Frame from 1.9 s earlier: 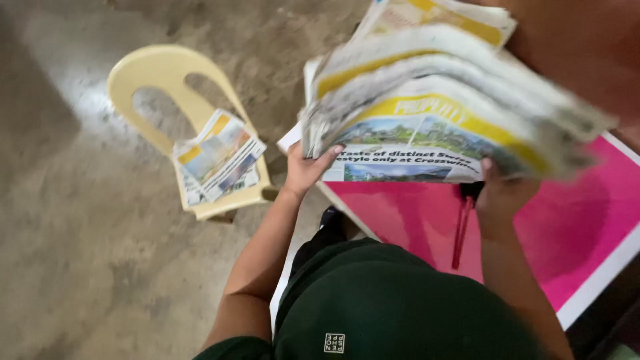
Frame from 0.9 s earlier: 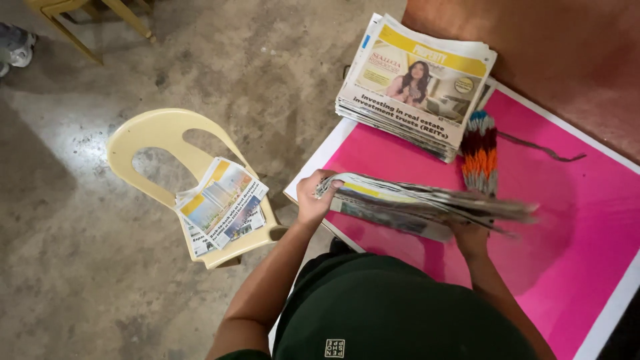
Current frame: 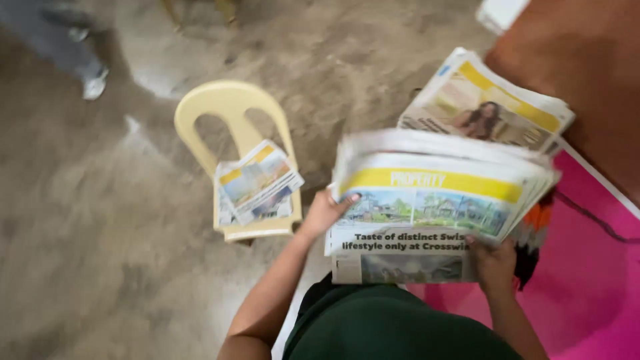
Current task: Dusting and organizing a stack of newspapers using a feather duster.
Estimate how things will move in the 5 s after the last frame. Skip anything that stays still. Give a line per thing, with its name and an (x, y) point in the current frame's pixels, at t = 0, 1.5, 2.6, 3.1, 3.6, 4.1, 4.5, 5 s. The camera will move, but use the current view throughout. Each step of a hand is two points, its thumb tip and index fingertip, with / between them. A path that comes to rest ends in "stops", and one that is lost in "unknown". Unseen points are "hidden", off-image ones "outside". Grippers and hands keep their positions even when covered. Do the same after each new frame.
bundle of newspapers with Swiss lifestyle headline: (425, 205) (192, 150) (188, 169) (199, 184) (290, 188) stops
multicolored feather duster: (533, 228) (533, 228) (533, 228) (533, 228) (533, 228) (533, 228) outside outside
Property newspaper with woman's photo and REITs headline: (488, 112) (488, 112) (488, 112) (488, 112) (488, 112) (488, 112) (624, 43) (598, 66)
left hand: (357, 198)/(354, 186) (174, 194)/(179, 203) (181, 193)/(181, 184) (202, 205)/(201, 196) (340, 191)/(330, 154) (491, 166)/(521, 127) (476, 108)/(492, 97) (472, 115)/(482, 108)
right hand: (469, 240)/(478, 226) (247, 138)/(257, 141) (255, 183)/(262, 172) (250, 194)/(254, 189) (473, 257)/(498, 239) (564, 295)/(609, 286) (544, 310)/(554, 303) (503, 323)/(520, 318)

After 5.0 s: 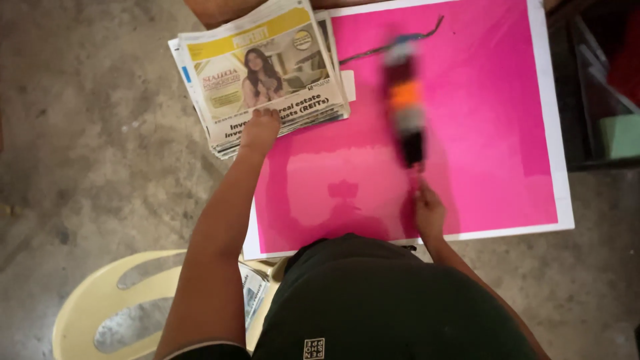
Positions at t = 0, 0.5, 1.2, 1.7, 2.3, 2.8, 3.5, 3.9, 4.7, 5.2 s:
multicolored feather duster: (406, 108) (487, 113) (387, 168) (446, 116) (520, 124) (516, 105) (575, 81) (568, 95) (560, 103) (474, 97)
Property newspaper with woman's photo and REITs headline: (260, 75) (304, 68) hidden hidden hidden hidden (188, 101) (205, 70) (245, 75) (245, 75)
Property newspaper with 'Nowhere else but southward bound' headline: hidden hidden (400, 129) (430, 152) (424, 156) (413, 153) (441, 132) (433, 154) (443, 180) (399, 175)
left hand: (272, 124)/(271, 114) (290, 86)/(286, 83) (368, 181)/(356, 164) (371, 188)/(364, 183) (368, 167)/(361, 162) (355, 173)/(357, 171) (180, 127)/(183, 155) (275, 76)/(270, 79) (383, 172)/(386, 133) (356, 177)/(354, 181)
right hand: (420, 192)/(423, 178) (478, 191)/(479, 182) (459, 214)/(442, 195) (492, 192)/(485, 174) (472, 207)/(482, 205) (480, 196)/(484, 195) (510, 170)/(518, 169) (510, 180)/(513, 189) (514, 186)/(516, 188) (461, 187)/(461, 188)

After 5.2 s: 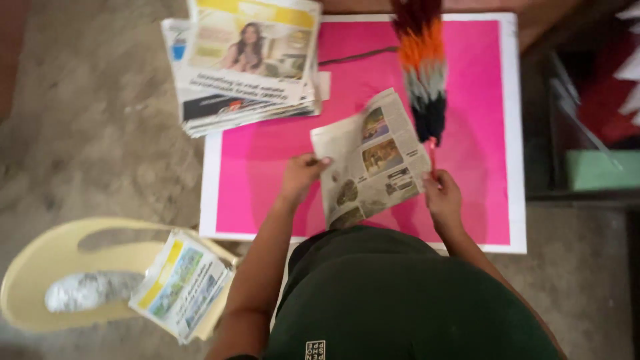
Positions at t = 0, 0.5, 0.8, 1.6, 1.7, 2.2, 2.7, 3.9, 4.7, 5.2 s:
multicolored feather duster: (423, 68) (240, 92) (297, 48) (547, 44) (554, 64) (532, 75) (451, 133) (326, 93) (536, 90) (492, 47)
Property newspaper with 'Nowhere else but southward bound' headline: (370, 160) (368, 157) (279, 164) (349, 108) (370, 105) (396, 117) (423, 141) (385, 161) (433, 73) (430, 138)
left hand: (328, 158)/(327, 163) (330, 203)/(328, 191) (218, 186)/(227, 190) (223, 148)/(235, 141) (241, 142)/(252, 133) (288, 148)/(293, 147) (316, 180)/(317, 180) (301, 164)/(292, 150) (412, 201)/(391, 145) (412, 169)/(411, 139)
right hand: (428, 175)/(428, 177) (328, 183)/(330, 174) (343, 145)/(347, 140) (492, 152)/(496, 151) (502, 164)/(504, 164) (475, 193)/(479, 180) (478, 222)/(472, 197) (353, 212)/(362, 176) (399, 152)/(406, 136) (415, 163)/(421, 151)

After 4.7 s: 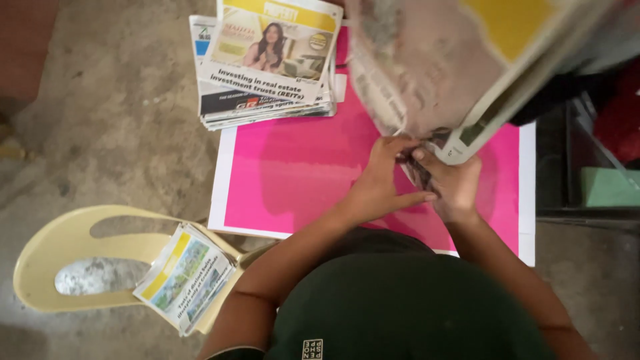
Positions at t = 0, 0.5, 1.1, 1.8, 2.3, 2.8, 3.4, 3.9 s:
multicolored feather duster: (565, 90) (522, 47) (476, 49) (577, 55) (411, 70) (523, 118) (408, 131) (368, 93)
Property newspaper with 'Nowhere else but southward bound' headline: (460, 70) (452, 136) (447, 134) (406, 117) (402, 120) (389, 130) (405, 129) (401, 127)
left hand: (430, 198)/(413, 140) (432, 166)/(433, 136) (420, 166)/(422, 137) (281, 134)/(280, 138) (285, 125)/(286, 131) (282, 143)/(284, 148) (305, 174)/(294, 164) (312, 168)/(305, 163)
right hand: (420, 148)/(428, 133) (436, 160)/(442, 149) (426, 153)/(435, 142) (540, 134)/(556, 132) (436, 190)/(437, 171) (512, 215)/(524, 193) (467, 216)/(468, 198) (417, 189)/(413, 184)

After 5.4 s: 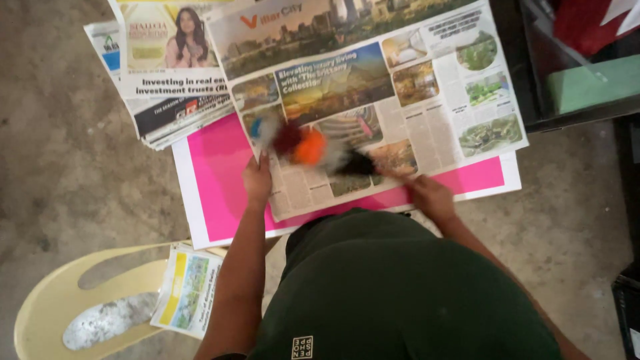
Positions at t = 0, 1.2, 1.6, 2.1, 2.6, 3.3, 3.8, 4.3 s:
multicolored feather duster: (318, 151) (470, 19) (355, 100) (511, 68) (379, 86) (417, 39) outside (270, 170)
Property newspaper with 'Nowhere else but southward bound' headline: (365, 100) (313, 98) (376, 98) (353, 81) (343, 80) (354, 97) hidden (247, 166)
left hand: (265, 154)/(265, 156) (232, 152)/(236, 145) (316, 101)/(326, 81) (326, 109)/(305, 86) (304, 123)/(282, 94) (323, 116)/(320, 102) (236, 180)/(233, 168) (221, 217)/(218, 209)
right hand: (411, 189)/(401, 176) (480, 133)/(481, 114) (402, 181)/(398, 165) (468, 182)/(477, 167) (443, 174)/(442, 158) (443, 141)/(443, 127) (437, 130)/(442, 110) (380, 184)/(367, 176)

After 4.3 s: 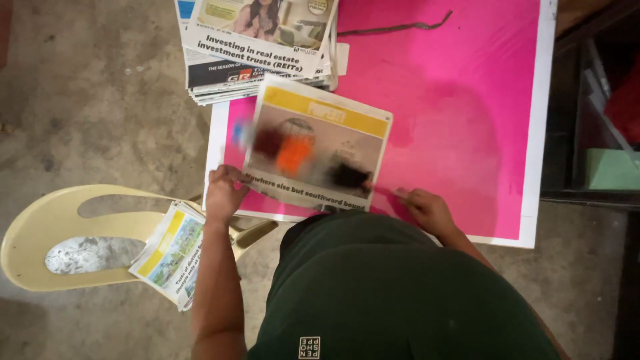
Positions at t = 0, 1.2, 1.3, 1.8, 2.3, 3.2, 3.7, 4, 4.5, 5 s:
multicolored feather duster: (305, 158) (476, 61) (475, 63) (481, 74) (484, 78) (500, 107) (527, 106) (525, 100) (572, 53) (447, 72)
Property newspaper with woman's photo and REITs headline: (260, 25) (260, 25) (260, 25) outside outside (460, 106) (467, 108) (456, 116) (541, 105) (433, 96)
Property newspaper with 'Nowhere else but southward bound' headline: (318, 145) (275, 129) (278, 128) (302, 128) stops
left hand: (244, 188)/(245, 179) (283, 145)/(264, 123) (282, 146)/(263, 121) (298, 81)/(289, 43) (325, 58)/(325, 54) (374, 150)/(374, 116) (371, 152)/(380, 114) (367, 149)/(363, 116) (383, 127)/(379, 104) (351, 61)/(339, 30)
right hand: (407, 205)/(397, 193) (479, 165)/(483, 154) (481, 163)/(486, 154) (481, 177)/(485, 167) (477, 180)/(478, 170) (499, 215)/(500, 203) (513, 211)/(522, 199) (513, 206)/(521, 194) (534, 192)/(545, 177) (477, 183)/(479, 176)

